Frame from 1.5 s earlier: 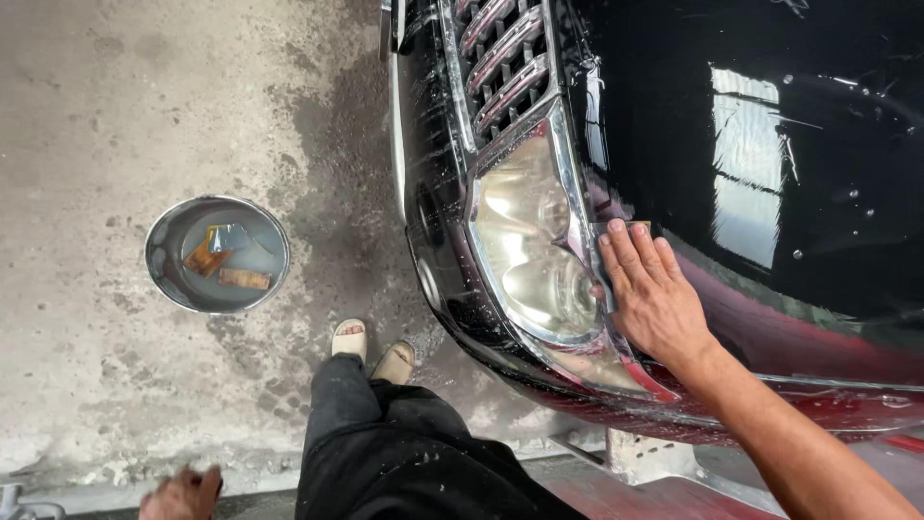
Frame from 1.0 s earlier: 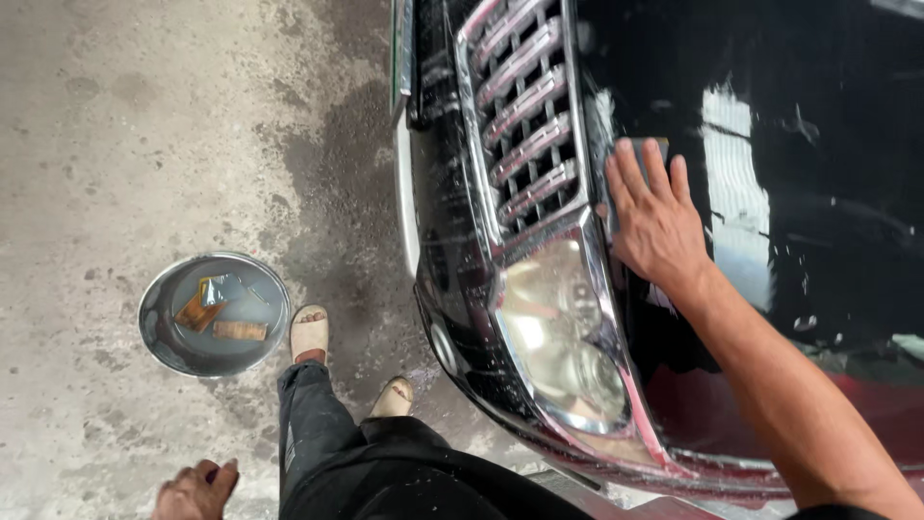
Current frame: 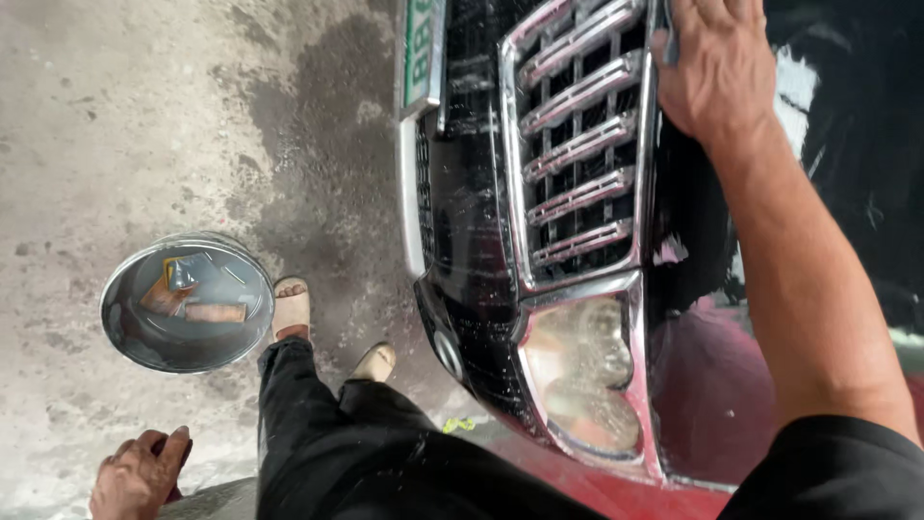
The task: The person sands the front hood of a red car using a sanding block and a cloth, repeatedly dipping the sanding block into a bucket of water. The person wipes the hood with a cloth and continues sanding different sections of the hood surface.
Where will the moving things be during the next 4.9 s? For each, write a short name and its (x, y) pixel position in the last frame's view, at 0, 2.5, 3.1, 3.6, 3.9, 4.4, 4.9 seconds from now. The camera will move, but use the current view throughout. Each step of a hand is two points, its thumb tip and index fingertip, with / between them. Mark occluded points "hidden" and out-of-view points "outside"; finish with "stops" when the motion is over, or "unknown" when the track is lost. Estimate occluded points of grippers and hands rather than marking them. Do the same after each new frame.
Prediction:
grey folded sandpaper sheet: (673, 29) outside (874, 133) (865, 112) outside (749, 56) outside
purple cloth: (176, 462) hidden outside outside outside outside outside
left hand: (184, 455)/(196, 420) (247, 261)/(238, 253) outside outside outside outside outside
right hand: (656, 48)/outside (886, 157)/(899, 154) (795, 152)/(854, 124) (815, 123)/(872, 108) outside (696, 69)/(758, 32) outside

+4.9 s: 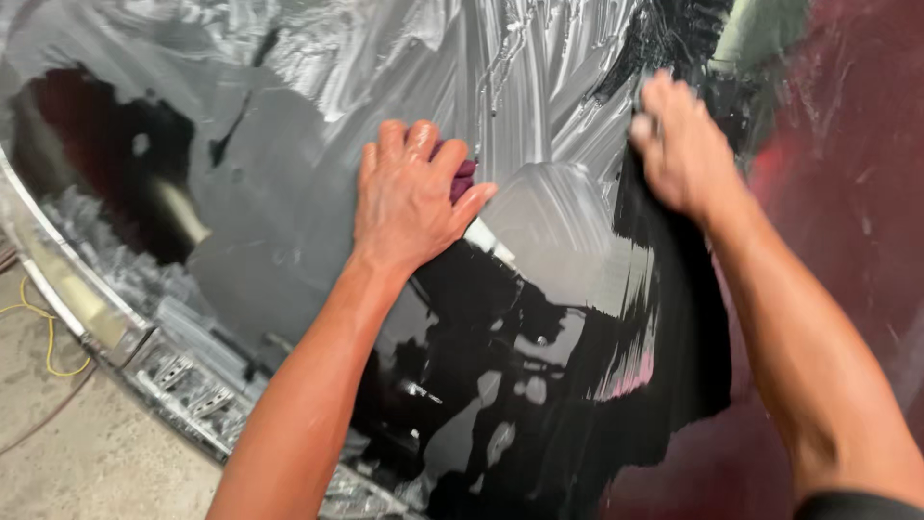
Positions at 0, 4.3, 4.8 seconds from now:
grey folded sandpaper sheet: (648, 101) hidden (572, 371)

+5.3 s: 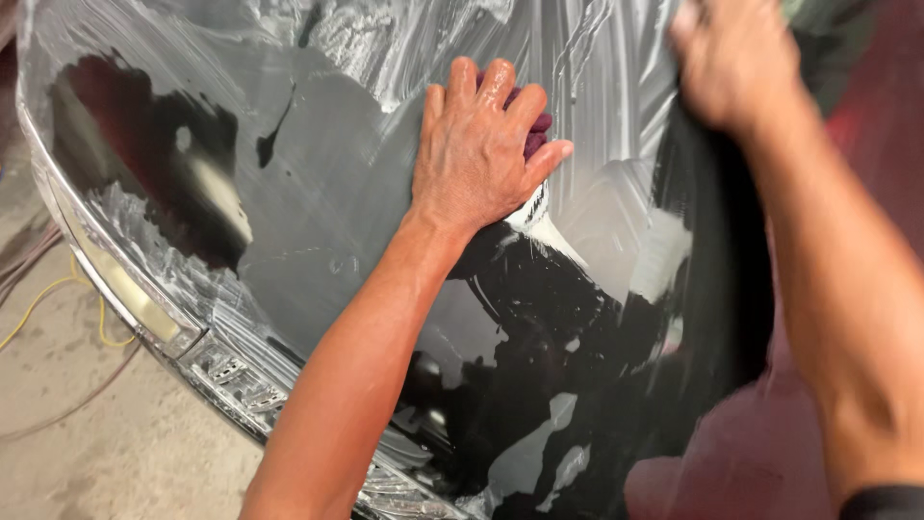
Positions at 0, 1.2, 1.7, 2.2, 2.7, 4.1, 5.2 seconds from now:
grey folded sandpaper sheet: (690, 17) (748, 491) (767, 475) outside outside outside outside
purple cloth: (527, 127) (621, 263) (593, 253) (539, 221) (494, 193) hidden outside
left hand: (566, 151)/(529, 125) (691, 301)/(662, 290) (662, 294)/(638, 287) (573, 259)/(568, 254) (531, 237)/(514, 216) unknown
right hand: (677, 74)/(711, 12) (706, 501)/(787, 483) (720, 492)/(796, 464) outside/(770, 518) outside outside outside

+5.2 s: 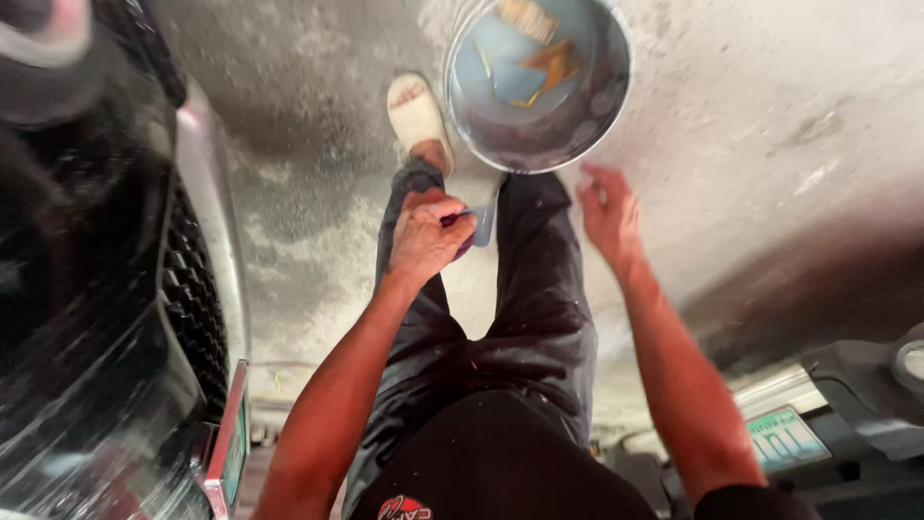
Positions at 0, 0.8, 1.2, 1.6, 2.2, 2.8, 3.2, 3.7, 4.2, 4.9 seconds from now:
grey folded sandpaper sheet: (478, 225) (546, 163) (537, 136) (539, 136) (535, 139) (535, 101) (560, 89) (531, 109) (525, 104) (474, 61)
purple cloth: (456, 231) (526, 182) (523, 157) (524, 157) (521, 162) (512, 144) (477, 116) (486, 52) stops
left hand: (472, 217)/(461, 216) (552, 219)/(543, 218) (550, 203)/(540, 205) (550, 196)/(542, 197) (549, 194)/(540, 196) (536, 164)/(527, 160) (544, 160)/(521, 125) (530, 146)/(505, 130) (504, 143)/(511, 144) (517, 146)/(509, 113)
right hand: (584, 185)/(587, 166) (520, 97)/(524, 103) unknown

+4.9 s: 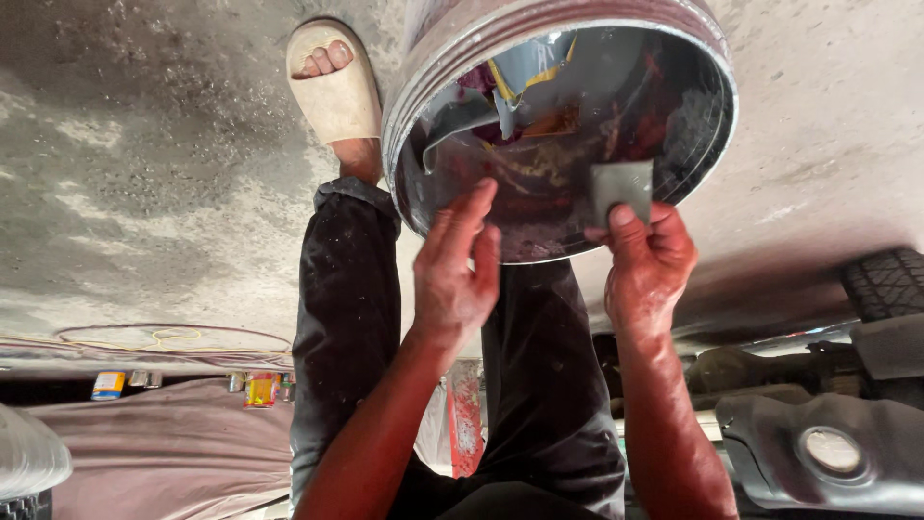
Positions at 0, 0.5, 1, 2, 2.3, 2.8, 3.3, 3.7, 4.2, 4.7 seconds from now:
small grey-green sanding block: (622, 194) (502, 227) (498, 255) (515, 284) (504, 285) (506, 304) (497, 295) (510, 305) (513, 321) (510, 314)
bunch of grey and yellow sandpaper pieces: (531, 75) (531, 75) (533, 105) (536, 148) (554, 167) (513, 122) (488, 146) (501, 134) (503, 109) (506, 121)
left hand: (499, 232)/(497, 180) (487, 253)/(495, 207) (478, 275)/(497, 241) (495, 284)/(510, 271) (523, 287)/(502, 288) (521, 301)/(486, 309) (515, 291)/(488, 299) (524, 299)/(490, 307) (526, 311)/(495, 317) (523, 308)/(490, 315)
right hand: (620, 209)/(617, 208) (604, 89)/(604, 89) unknown

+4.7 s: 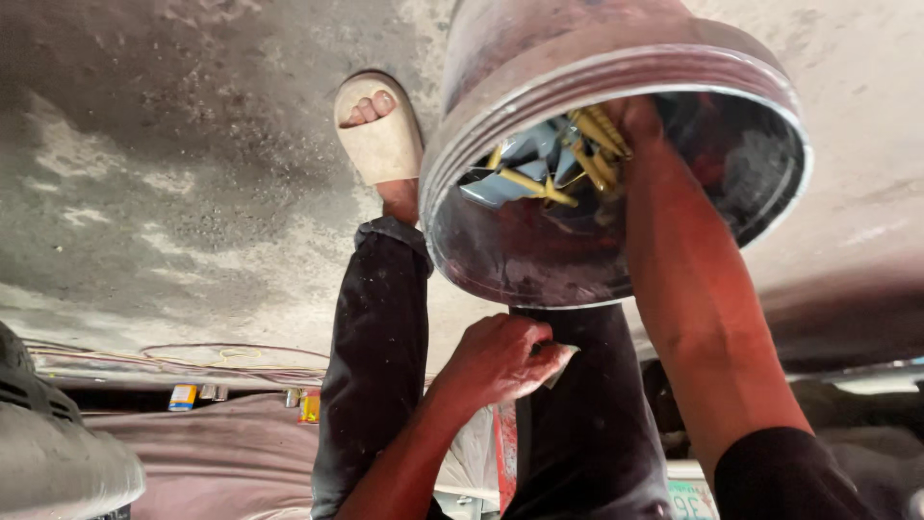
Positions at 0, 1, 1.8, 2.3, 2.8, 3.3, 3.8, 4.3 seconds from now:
small grey-green sanding block: (556, 360) (559, 354) (518, 304) (492, 281) (513, 310) (521, 317) (523, 329) (520, 327)
bunch of grey and yellow sandpaper pieces: (549, 156) (530, 167) (592, 177) (545, 142) (536, 149) (529, 155) (539, 174) (518, 189)
dark curled sandpaper piece: hidden hidden hidden (519, 251) (545, 285) (552, 299) (553, 312) (550, 313)
left hand: (569, 354)/(534, 359) (568, 347)/(536, 353) (555, 300)/(541, 291) (527, 270)/(519, 269) (521, 314)/(524, 288) (520, 320)/(526, 305) (522, 332)/(527, 316) (520, 333)/(526, 315)
right hand: (559, 59)/(554, 37) (510, 28)/outside (644, 183)/(616, 144) (597, 228)/(579, 190) unknown

